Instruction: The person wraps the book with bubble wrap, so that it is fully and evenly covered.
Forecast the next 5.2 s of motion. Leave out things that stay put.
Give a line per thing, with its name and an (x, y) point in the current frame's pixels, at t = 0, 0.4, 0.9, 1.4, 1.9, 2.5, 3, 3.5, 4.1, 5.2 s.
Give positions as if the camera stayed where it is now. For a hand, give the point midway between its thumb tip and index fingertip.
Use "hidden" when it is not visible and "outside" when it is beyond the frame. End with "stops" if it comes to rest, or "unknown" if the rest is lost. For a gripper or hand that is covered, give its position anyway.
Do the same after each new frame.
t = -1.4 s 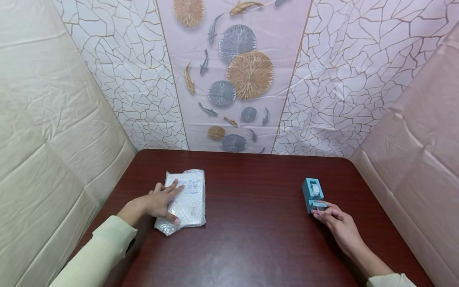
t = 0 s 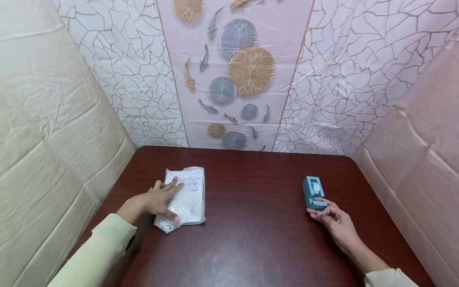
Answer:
piece of clear tape: (319, 209) (318, 215) (318, 215) (320, 207) (308, 195) (294, 187) (278, 184) (261, 183) (246, 182) (226, 181)
right hand: (320, 215) (317, 218) (320, 213) (322, 206) (311, 198) (300, 194) (285, 185) (264, 182) (249, 181) (232, 181)

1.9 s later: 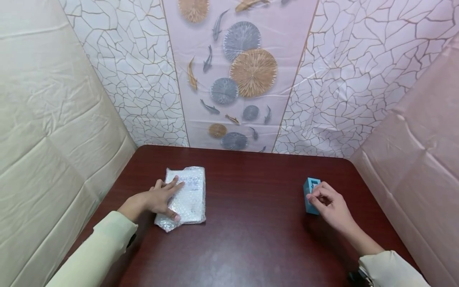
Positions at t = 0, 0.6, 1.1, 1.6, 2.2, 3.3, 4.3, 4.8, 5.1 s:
piece of clear tape: (308, 195) (294, 187) (279, 185) (262, 183) (247, 183) (227, 181) (214, 183) (206, 187) (202, 188)
right hand: (311, 199) (300, 195) (285, 185) (265, 182) (250, 181) (234, 181) (219, 183) (210, 185) (207, 187)

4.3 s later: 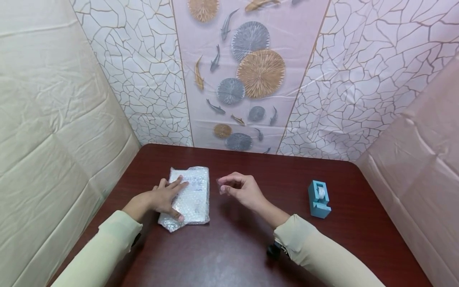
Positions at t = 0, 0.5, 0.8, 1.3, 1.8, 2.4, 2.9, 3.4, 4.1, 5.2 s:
piece of clear tape: (219, 184) (210, 187) (207, 189) (197, 189) (193, 187) (186, 186) (183, 186) (178, 185) (179, 187) (178, 189)
left hand: (191, 199) (191, 199) (191, 199) (190, 197) (188, 195) (188, 202) (187, 189) (184, 185) (185, 195) (182, 199)
right hand: (225, 184) (215, 185) (212, 188) (204, 190) (199, 187) (193, 186) (189, 186) (185, 184) stops

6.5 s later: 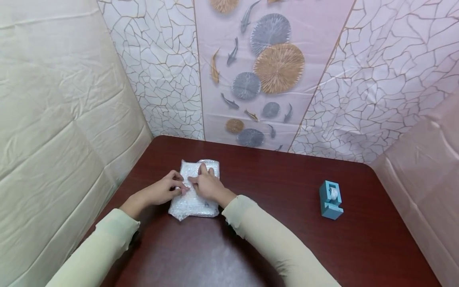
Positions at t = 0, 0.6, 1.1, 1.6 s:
left hand: (191, 190) (190, 191) (189, 184) (189, 179)

